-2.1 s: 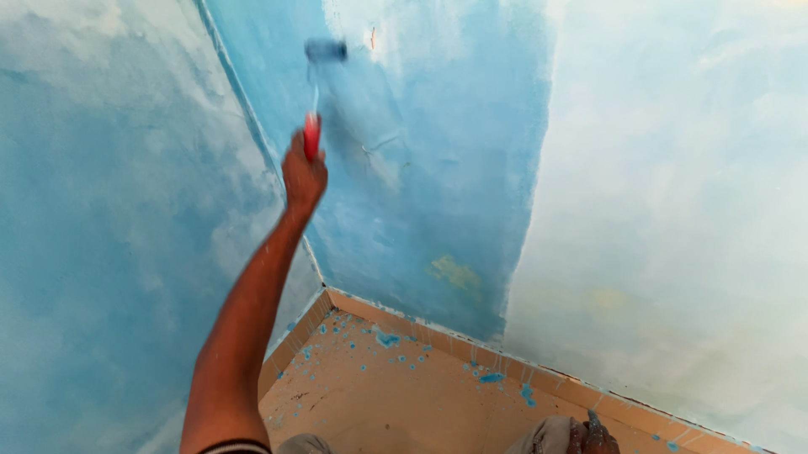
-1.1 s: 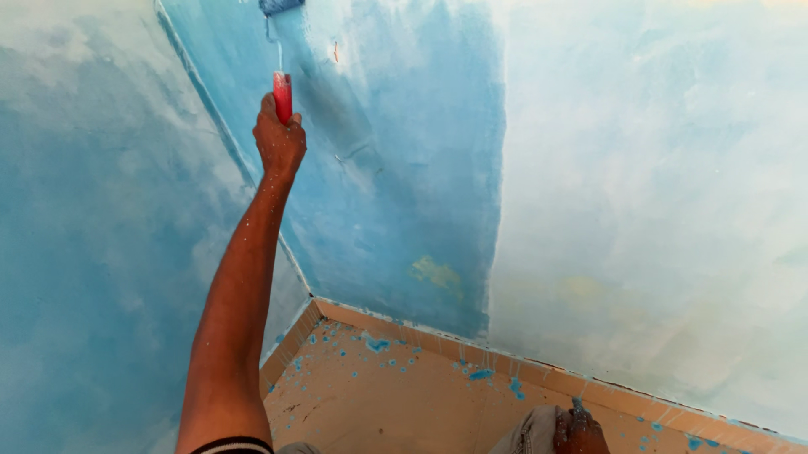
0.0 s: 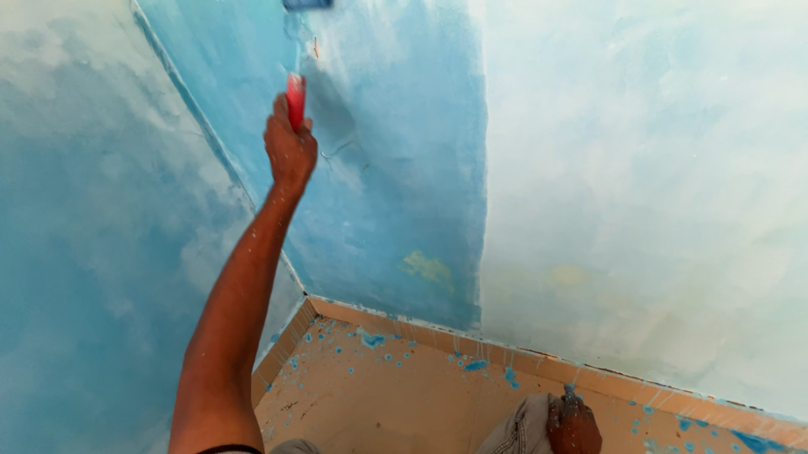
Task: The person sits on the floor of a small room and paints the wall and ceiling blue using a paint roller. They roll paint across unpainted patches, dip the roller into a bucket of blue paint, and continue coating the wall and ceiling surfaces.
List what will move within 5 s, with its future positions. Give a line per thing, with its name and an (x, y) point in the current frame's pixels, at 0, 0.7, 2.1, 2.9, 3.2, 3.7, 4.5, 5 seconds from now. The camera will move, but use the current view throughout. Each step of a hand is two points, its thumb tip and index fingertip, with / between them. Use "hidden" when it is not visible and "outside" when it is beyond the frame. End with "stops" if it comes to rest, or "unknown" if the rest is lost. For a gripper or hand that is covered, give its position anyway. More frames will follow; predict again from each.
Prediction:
small paint roller with red handle: (298, 61) (314, 96) (365, 117) (379, 68) (389, 96) (404, 75) (437, 120) (443, 147)
left hand: (306, 123)/(285, 95) (324, 146)/(295, 118) (374, 168)/(348, 142) (391, 135)/(363, 112) (402, 150)/(372, 128) (412, 139)/(384, 115) (441, 170)/(415, 143) (447, 196)/(423, 168)

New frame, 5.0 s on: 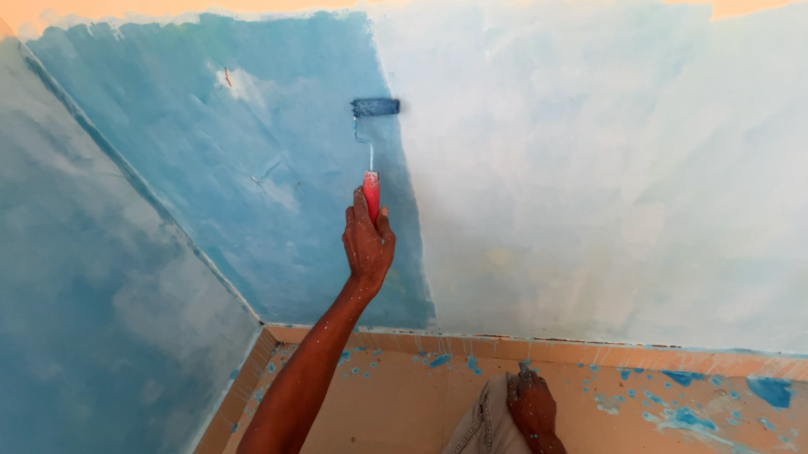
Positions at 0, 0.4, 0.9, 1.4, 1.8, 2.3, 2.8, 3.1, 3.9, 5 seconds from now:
small paint roller with red handle: (371, 158) (387, 175) (399, 204) (418, 265) (425, 296) (430, 320) (433, 345) (437, 364) (435, 366) outside
left hand: (382, 203)/(355, 179) (397, 225)/(371, 203) (407, 252)/(383, 231) (425, 306)/(402, 286) (434, 334)/(414, 316) (439, 356)/(418, 337) (440, 381)/(421, 358) (447, 394)/(423, 373) (440, 393)/(425, 376) outside
right hand: (506, 372)/(521, 357) (508, 371)/(522, 357) (512, 372)/(524, 356) (516, 374)/(527, 361) (521, 379)/(531, 364) (528, 388)/(537, 370) (458, 384)/(466, 369) (437, 382)/(448, 375) (425, 377)/(428, 383) (434, 371)/(429, 369)

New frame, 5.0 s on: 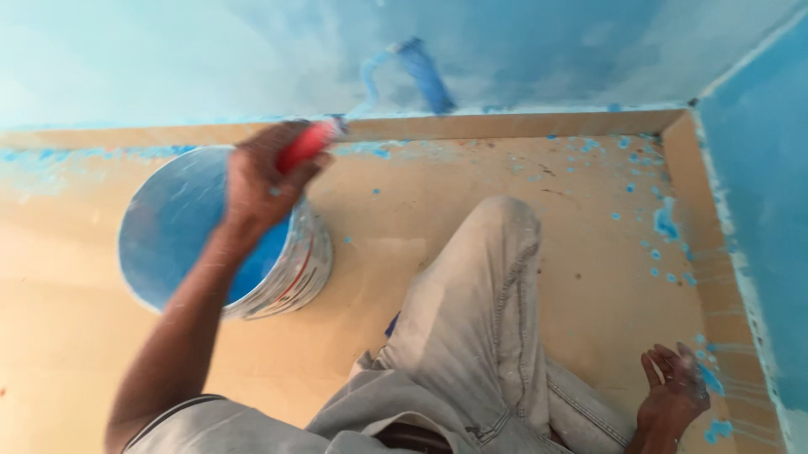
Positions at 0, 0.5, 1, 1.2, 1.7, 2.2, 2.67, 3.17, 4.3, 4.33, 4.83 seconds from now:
small paint roller with red handle: (360, 111) (214, 189) (249, 240) (251, 248) (251, 252) (250, 251) (234, 221) (199, 220) hidden hidden outside
left hand: (329, 162)/(311, 128) (179, 214)/(156, 208) (221, 226)/(217, 222) (229, 229)/(225, 226) (232, 235)/(229, 232) (229, 231)/(223, 231) (212, 221)/(202, 217) (162, 234)/(144, 225) unknown
right hand: (681, 359)/(677, 346) (560, 339)/(562, 332) (560, 357)/(576, 342) (566, 361)/(581, 347) (573, 367)/(587, 357) (580, 372)/(593, 365) (583, 373)/(597, 371) (580, 394)/(593, 396) (543, 370)/(552, 372) (552, 364)/(561, 366) (775, 365)/(752, 347)

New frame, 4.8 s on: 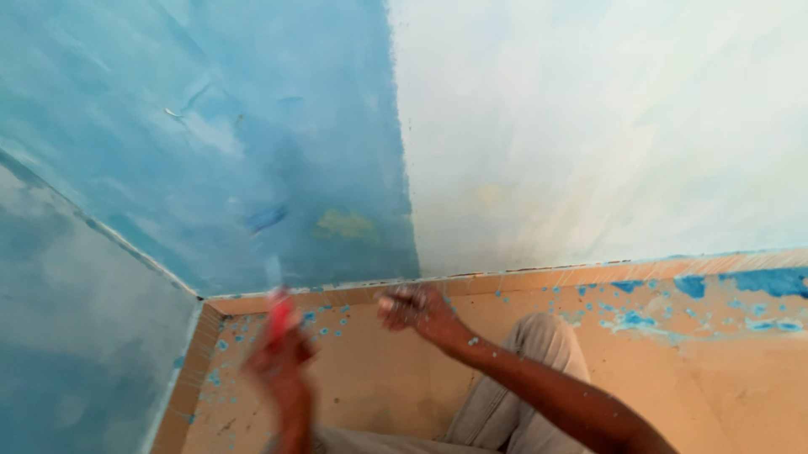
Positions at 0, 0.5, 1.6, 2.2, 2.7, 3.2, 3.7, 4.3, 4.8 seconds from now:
small paint roller with red handle: (274, 280) (392, 180) (383, 156) (450, 63) (428, 219) (433, 216) (407, 159) (401, 243) (498, 120)
left hand: (286, 319)/(280, 301) (414, 229)/(403, 218) (370, 202)/(358, 176) (428, 132)/(416, 97) (438, 247)/(420, 229) (449, 246)/(438, 226) (428, 207)/(412, 185) (397, 275)/(388, 250) (474, 180)/(466, 148)
right hand: (384, 304)/(379, 306) (393, 231)/(394, 223) (363, 196)/(362, 193) (429, 113)/(421, 114) (422, 249)/(426, 244) (434, 248)/(442, 242) (413, 201)/(413, 194) (388, 271)/(388, 266) (477, 163)/(470, 158)

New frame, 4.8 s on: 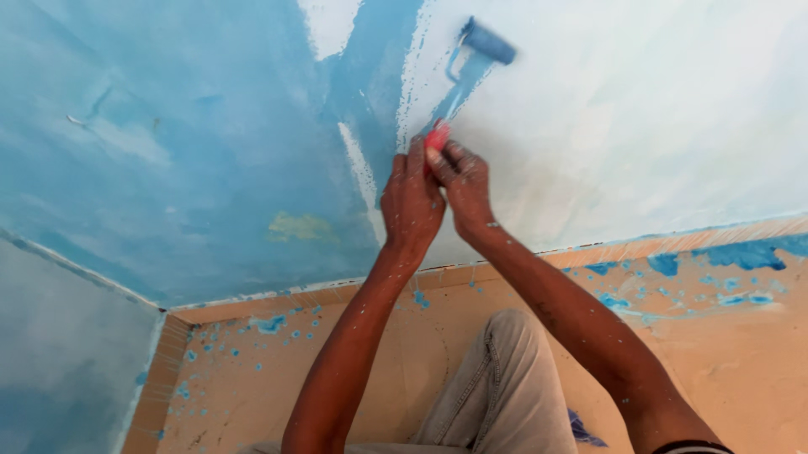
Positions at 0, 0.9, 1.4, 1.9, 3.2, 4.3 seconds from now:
small paint roller with red handle: (451, 107) (435, 191) (426, 105) (389, 231) (438, 197) (492, 26)
left hand: (430, 172)/(418, 139) (444, 230)/(431, 206) (440, 171)/(420, 138) (385, 267)/(373, 246) (443, 244)/(433, 220) (517, 106)/(501, 77)
right hand: (431, 154)/(425, 149) (434, 228)/(439, 215) (425, 158)/(425, 152) (378, 261)/(376, 253) (435, 235)/(433, 226) (500, 85)/(497, 79)

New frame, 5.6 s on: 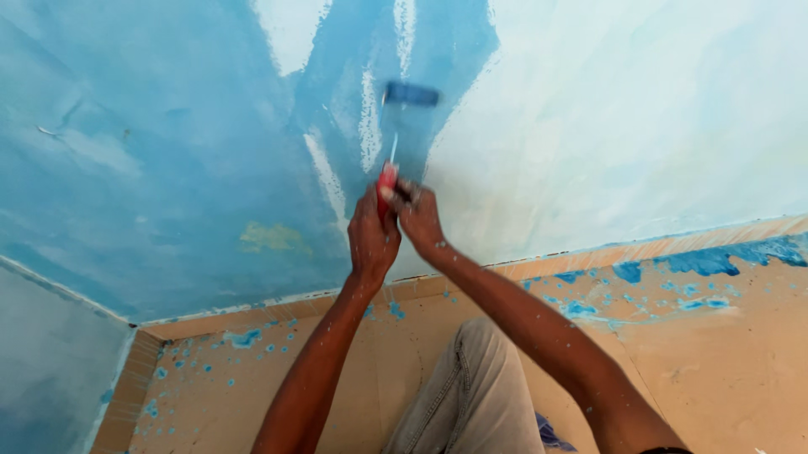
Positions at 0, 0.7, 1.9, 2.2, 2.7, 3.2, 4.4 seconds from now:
small paint roller with red handle: (394, 149) (419, 24) (387, 135) (395, 44) (356, 173) (369, 130) (368, 244)
left hand: (388, 200)/(381, 176) (436, 100)/(425, 77) (390, 189)/(381, 167) (395, 119)/(386, 93) (351, 220)/(350, 203) (370, 191)/(364, 173) (367, 284)/(361, 263)
right hand: (384, 191)/(383, 185) (420, 76)/(418, 76) (381, 178)/(379, 179) (387, 98)/(386, 101) (346, 213)/(346, 208) (364, 177)/(366, 174) (363, 275)/(364, 274)

